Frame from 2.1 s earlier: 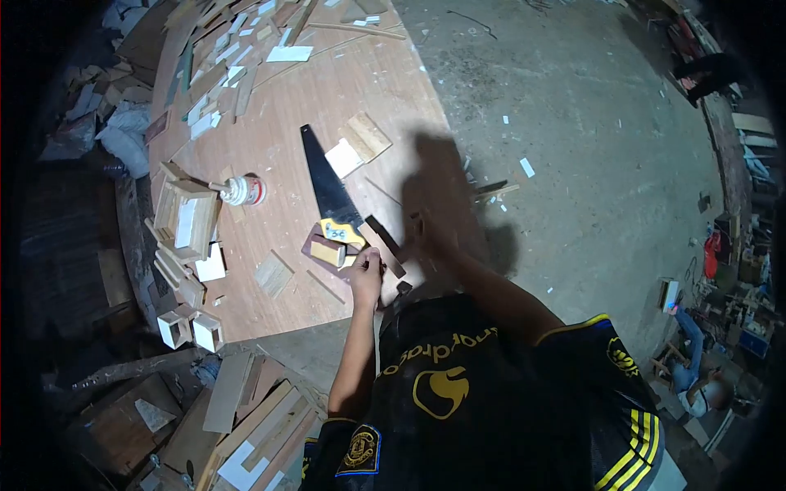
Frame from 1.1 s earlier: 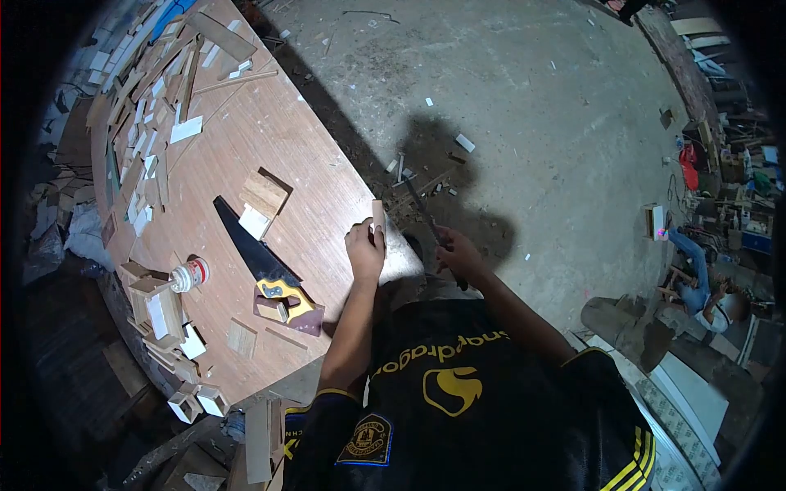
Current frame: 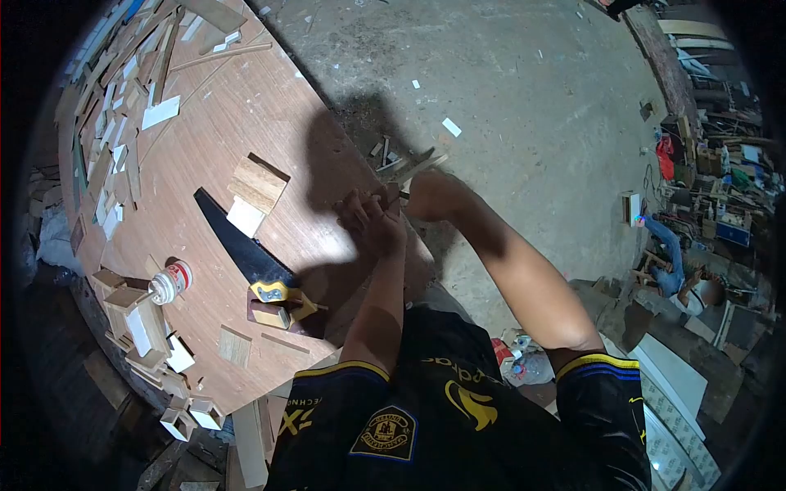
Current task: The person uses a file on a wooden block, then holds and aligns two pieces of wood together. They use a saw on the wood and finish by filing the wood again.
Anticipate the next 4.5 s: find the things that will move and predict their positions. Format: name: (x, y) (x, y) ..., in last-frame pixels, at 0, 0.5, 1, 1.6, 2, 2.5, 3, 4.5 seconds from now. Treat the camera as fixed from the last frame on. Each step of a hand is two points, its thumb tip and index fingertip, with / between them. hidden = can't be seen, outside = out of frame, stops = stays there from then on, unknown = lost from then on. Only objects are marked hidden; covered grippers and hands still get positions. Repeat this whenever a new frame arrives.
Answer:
long flat metal file with dark handle: (403, 194) (396, 195) (390, 196) (390, 202) (407, 179) (392, 194) (387, 193) (396, 182)
left hand: (379, 203)/(369, 196) (396, 203)/(383, 195) (385, 203)/(382, 202) (380, 203)/(379, 206) (380, 205)/(380, 209) (380, 206)/(380, 206) (381, 202)/(378, 208) (382, 190)/(382, 191)
right hand: (415, 207)/(418, 202) (396, 207)/(399, 205) (400, 203)/(405, 198) (400, 206)/(403, 205) (433, 186)/(432, 186) (399, 196)/(405, 197) (396, 199)/(401, 200) (412, 188)/(415, 189)

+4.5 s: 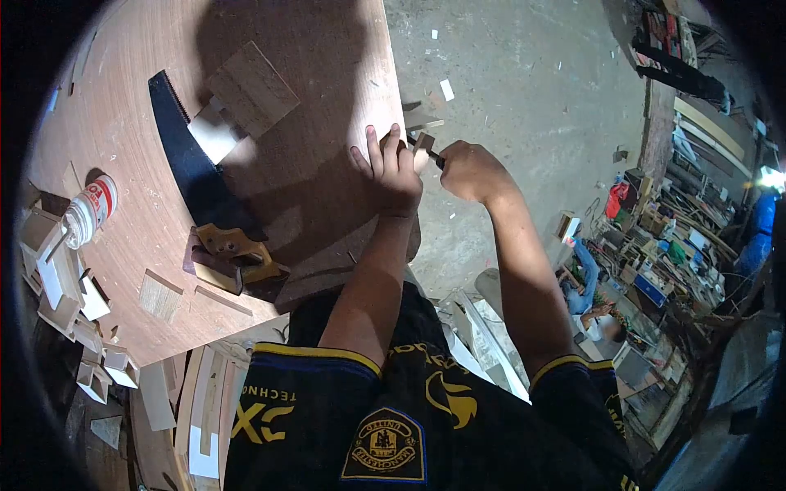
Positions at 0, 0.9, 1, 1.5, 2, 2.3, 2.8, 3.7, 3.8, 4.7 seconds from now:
long flat metal file with dark handle: (432, 155) (429, 153) (426, 149) (428, 152) (430, 154) (430, 155) (430, 153) (456, 160) (461, 142) (430, 150)
right hand: (452, 172)/(449, 170) (440, 170)/(439, 166) (436, 163)/(434, 160) (439, 165)/(438, 162) (443, 169)/(442, 166) (444, 170)/(442, 167) (446, 168)/(443, 166) (484, 175)/(479, 177) (493, 168)/(485, 167) (440, 160)/(442, 161)

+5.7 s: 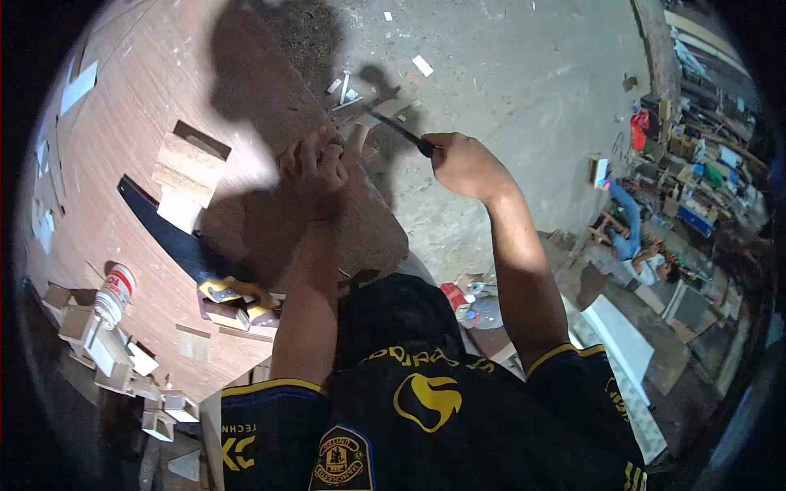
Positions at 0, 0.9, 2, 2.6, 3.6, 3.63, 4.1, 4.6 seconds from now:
long flat metal file with dark handle: (405, 133) (455, 173) (398, 177) (362, 166) (358, 156) stops
small narrow wooden block: (354, 146) (366, 159) (367, 184) (361, 179) (354, 176) (355, 176) (358, 174) (359, 170)
left hand: (332, 155)/(335, 149) (360, 178)/(354, 162) (331, 160)/(331, 144) (324, 157)/(317, 141) (332, 149)/(323, 150) (331, 150)/(323, 150) (337, 150)/(330, 150) (332, 160)/(332, 156)
right hand: (441, 154)/(424, 144) (480, 207)/(468, 189) (424, 223)/(423, 224) (394, 206)/(398, 202) (386, 175)/(390, 175) (385, 175)/(386, 177) (385, 179)/(390, 177) (379, 188)/(387, 177)

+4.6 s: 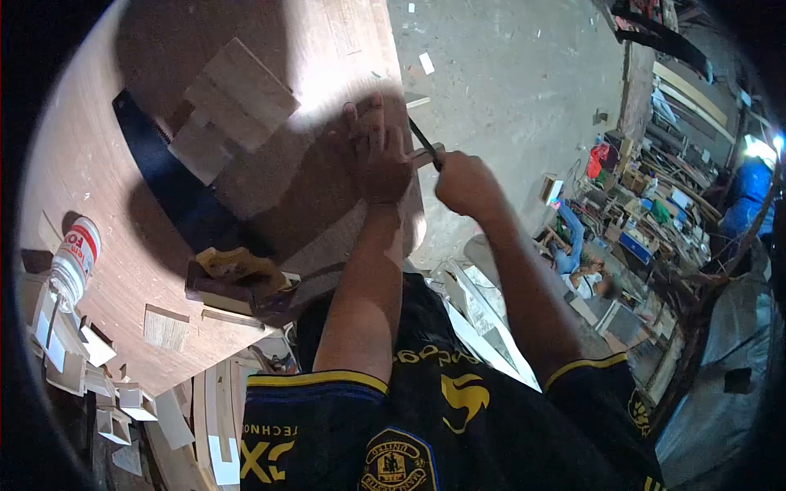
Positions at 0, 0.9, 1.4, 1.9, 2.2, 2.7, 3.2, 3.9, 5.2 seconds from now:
long flat metal file with dark handle: (425, 142) (426, 139) (427, 139) (424, 135) (424, 136) (426, 138) (429, 141) (424, 135) (534, 118)
small narrow wooden block: (420, 157) (420, 155) (420, 155) (420, 155) (420, 154) (419, 152) (421, 152) (419, 152) (402, 146)
left hand: (395, 139)/(391, 135) (432, 142)/(388, 136) (404, 130)/(387, 129) (398, 129)/(391, 130) (396, 128)/(390, 126) (399, 128)/(392, 131) (391, 127)/(386, 127) (392, 129)/(388, 129) (387, 133)/(389, 131)
right hand: (440, 179)/(444, 170) (439, 181)/(438, 172) (433, 178)/(441, 168) (438, 170)/(444, 160) (440, 171)/(443, 163) (440, 171)/(445, 169) (456, 161)/(442, 156) (444, 168)/(447, 163) (534, 159)/(522, 152)

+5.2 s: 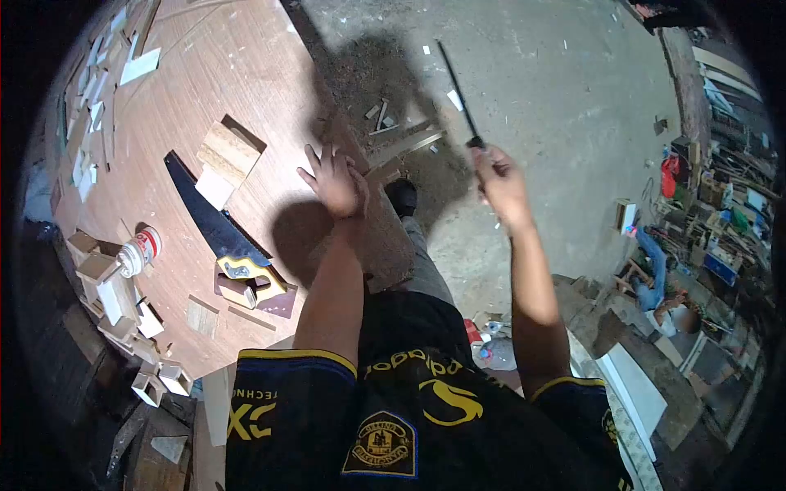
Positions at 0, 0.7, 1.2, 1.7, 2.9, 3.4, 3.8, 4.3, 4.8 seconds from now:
long flat metal file with dark handle: (464, 108) (416, 131) (339, 201) (385, 220) (390, 227) (379, 221) (381, 224) (375, 218) (389, 228)
small narrow wooden block: (364, 172) (397, 186) (365, 223) (367, 212) (378, 211) (370, 209) stops
left hand: (347, 163)/(348, 161) (394, 200)/(384, 191) (371, 236)/(355, 221) (368, 224)/(348, 217) (370, 224)/(350, 219) (361, 224)/(342, 214) (362, 221)/(342, 214) (363, 224)/(344, 217) (360, 218)/(341, 214)
right hand: (478, 151)/(469, 149) (400, 186)/(418, 179) (381, 245)/(386, 222) (411, 272)/(408, 240) (418, 276)/(401, 241) (414, 268)/(394, 238) (416, 266)/(396, 237) (410, 264)/(390, 230) (421, 269)/(404, 238)

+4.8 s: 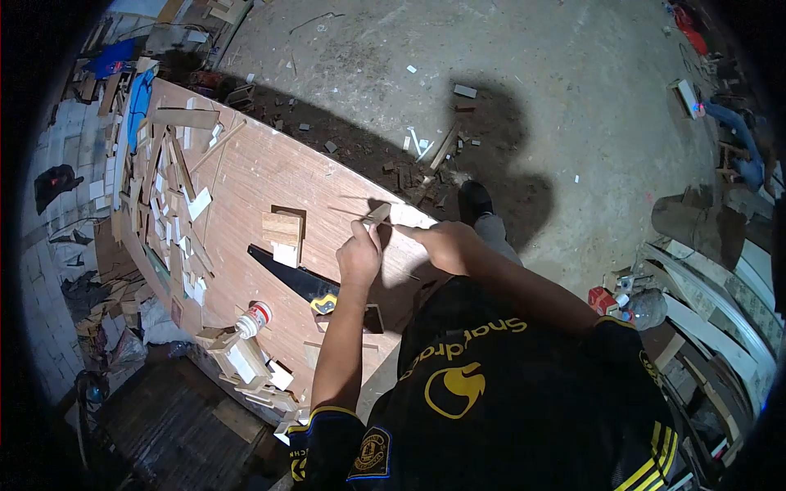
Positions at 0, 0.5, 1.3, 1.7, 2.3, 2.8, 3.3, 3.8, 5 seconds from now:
long flat metal file with dark handle: (378, 221) (369, 217) (377, 224) (372, 225) (387, 228) (314, 205) (313, 223) (342, 301) (330, 272)
small narrow wooden block: (377, 216) (377, 216) (368, 218) (371, 219) (351, 216) (345, 292) (401, 321) (377, 303) (367, 268)
left hand: (373, 226)/(360, 230) (376, 225)/(363, 229) (359, 227)/(348, 231) (364, 230)/(354, 235) (334, 238)/(335, 233) (288, 294)/(308, 259) (393, 305)/(385, 284) (399, 315)/(371, 296) (382, 291)/(357, 277)
right hand: (427, 242)/(395, 223) (422, 240)/(391, 223) (432, 248)/(401, 233) (422, 245)/(391, 231) (413, 246)/(389, 217) (432, 240)/(393, 213) (432, 228)/(393, 216) (478, 257)/(419, 259) (497, 230)/(427, 230)

